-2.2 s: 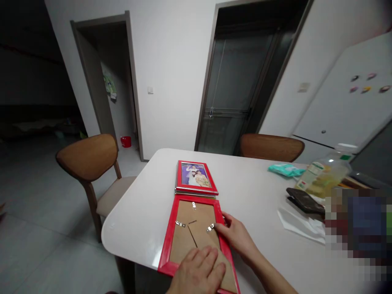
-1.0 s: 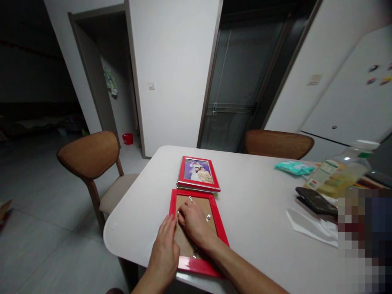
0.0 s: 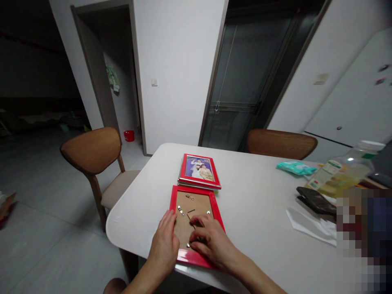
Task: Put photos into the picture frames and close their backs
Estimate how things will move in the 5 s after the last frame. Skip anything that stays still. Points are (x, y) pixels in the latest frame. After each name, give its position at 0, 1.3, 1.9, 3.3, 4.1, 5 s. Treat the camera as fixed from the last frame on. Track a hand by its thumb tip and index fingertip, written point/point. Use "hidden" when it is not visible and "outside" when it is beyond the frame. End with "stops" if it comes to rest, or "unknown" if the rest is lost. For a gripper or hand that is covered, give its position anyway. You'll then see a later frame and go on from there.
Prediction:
red picture frame: (196, 224) (202, 226) (213, 228) (216, 231) stops
brown backing board with stand: (195, 220) (146, 216) (145, 222) (145, 222) (145, 222) (138, 225)
photo of couple with red dress: hidden (201, 224) (196, 205) (188, 202) (214, 229) (211, 229)
left hand: (170, 237)/(177, 215) (134, 213)/(133, 203) (200, 239)/(212, 210) (174, 218)/(173, 203) (198, 272)/(205, 250) (130, 248)/(137, 230)
right hand: (194, 246)/(192, 245) (225, 223)/(223, 203) (225, 214)/(229, 196) (202, 215)/(193, 212) (224, 212)/(218, 203) (150, 246)/(147, 222)

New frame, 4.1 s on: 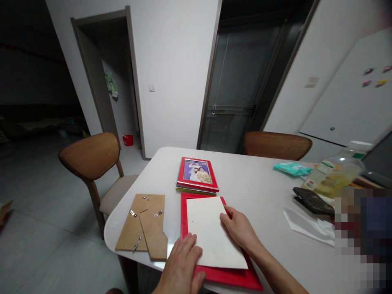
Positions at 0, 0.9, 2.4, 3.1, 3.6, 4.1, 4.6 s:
red picture frame: (214, 235) (214, 235) (198, 227) (197, 226) (198, 228) (197, 227) (195, 230)
brown backing board with stand: (144, 224) (134, 229) (197, 226) (197, 225) (197, 226) (194, 226) (193, 228)
left hand: (196, 275)/(203, 253) (128, 254)/(136, 234) (191, 275)/(191, 259) (192, 273)/(189, 262) (193, 274)/(188, 260) (189, 275)/(187, 260) (189, 275)/(187, 263)
right hand: (222, 214)/(215, 205) (148, 250)/(145, 226) (209, 251)/(203, 239) (202, 277)/(193, 258) (215, 224)/(211, 225) (197, 223)/(192, 220) (182, 217)/(182, 224)

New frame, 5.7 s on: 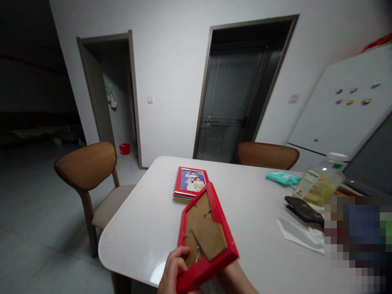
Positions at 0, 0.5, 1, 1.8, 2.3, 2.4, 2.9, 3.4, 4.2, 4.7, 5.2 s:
red picture frame: (204, 234) (221, 239) (267, 242) (262, 241) stops
photo of couple with red dress: hidden (222, 237) (267, 240) (261, 239) stops
red picture frame: (192, 180) (192, 180) (192, 180) (196, 181) (183, 225) (183, 236) (187, 249) (190, 251) stops
brown backing board with stand: hidden hidden hidden hidden (188, 220) (186, 231) (187, 246) stops
left hand: (190, 290)/(187, 279) (204, 258)/(192, 223) (256, 272)/(250, 240) (189, 215)/(185, 198) (186, 219)/(185, 206) (177, 235)/(179, 218) (164, 249)/(160, 224) (165, 256)/(164, 227) (164, 256)/(163, 229) stops

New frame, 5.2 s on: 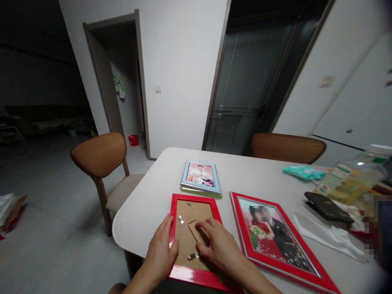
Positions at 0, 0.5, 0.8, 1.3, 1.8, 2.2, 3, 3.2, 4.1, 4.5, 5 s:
red picture frame: (199, 238) (205, 251) (201, 241) (209, 236) stops
brown backing board with stand: (197, 234) (186, 226) (148, 224) (146, 217) (146, 217) (146, 217) (146, 217) (146, 217) (146, 217) (146, 217) (147, 226)
purple wedding photo: hidden hidden (200, 237) (207, 230) (205, 229) (168, 223) (170, 225) (166, 208) (206, 229) (205, 233) (207, 234)
left hand: (173, 239)/(172, 217) (166, 216)/(167, 218) (136, 217)/(135, 219) (213, 268)/(205, 223) (224, 271)/(225, 228) (155, 235)/(150, 211) (165, 255)/(179, 231) (161, 226)/(165, 210) (195, 272)/(200, 253) (166, 270)/(172, 239) (138, 251)/(140, 228)
right hand: (203, 243)/(197, 228) (204, 226)/(200, 213) (222, 230)/(219, 215) (226, 214)/(230, 198) (225, 216)/(226, 199) (226, 223)/(225, 206) (188, 221)/(187, 202) (188, 210)/(187, 200) (215, 214)/(209, 207) (210, 219)/(210, 210) (155, 257)/(152, 229)

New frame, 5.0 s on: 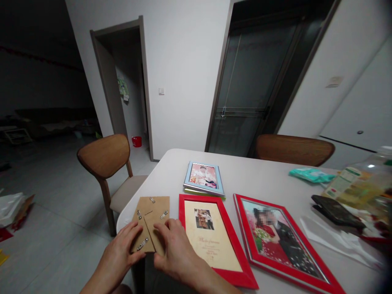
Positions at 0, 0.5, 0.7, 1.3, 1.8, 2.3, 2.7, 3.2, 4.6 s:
red picture frame: (211, 237) (211, 237) (204, 231) (200, 228) (199, 227) (200, 228) (199, 229) (199, 231) (233, 228)
brown backing board with stand: (151, 223) (208, 229) (205, 225) (199, 223) (197, 221) (199, 223) (197, 226) (194, 226) (237, 221)
left hand: (141, 250)/(144, 228) (205, 268)/(206, 245) (199, 262)/(201, 247) (200, 281)/(196, 263) (195, 274)/(192, 260) (193, 273)/(191, 260) (194, 276)/(191, 260) (193, 279)/(192, 259) unknown
right hand: (158, 256)/(155, 229) (238, 268)/(224, 243) (228, 262)/(216, 240) (216, 255)/(208, 240) (206, 266)/(196, 250) (216, 225)/(211, 226) (218, 225)/(212, 225) (185, 219)/(183, 224) (221, 227)/(212, 228)

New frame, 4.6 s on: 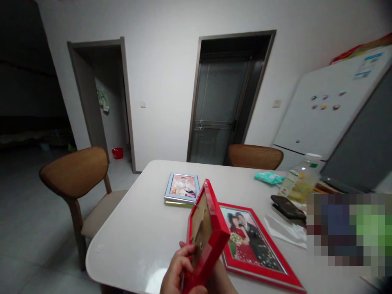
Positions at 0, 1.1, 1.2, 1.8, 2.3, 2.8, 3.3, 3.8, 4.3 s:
red picture frame: (206, 237) (252, 236) stops
light blue picture frame: (183, 187) (183, 187) (183, 186) (181, 214) (180, 244) (178, 256) (176, 254) stops
brown backing board with stand: hidden hidden hidden hidden (179, 241) (176, 253) (175, 251) stops
right hand: (197, 238)/(190, 240) (199, 210)/(196, 199) (187, 206)/(185, 196) (173, 244)/(166, 229) (203, 226)/(203, 211) (197, 252)/(192, 236) (180, 237)/(177, 231) (163, 244)/(158, 241) (168, 252)/(164, 242)

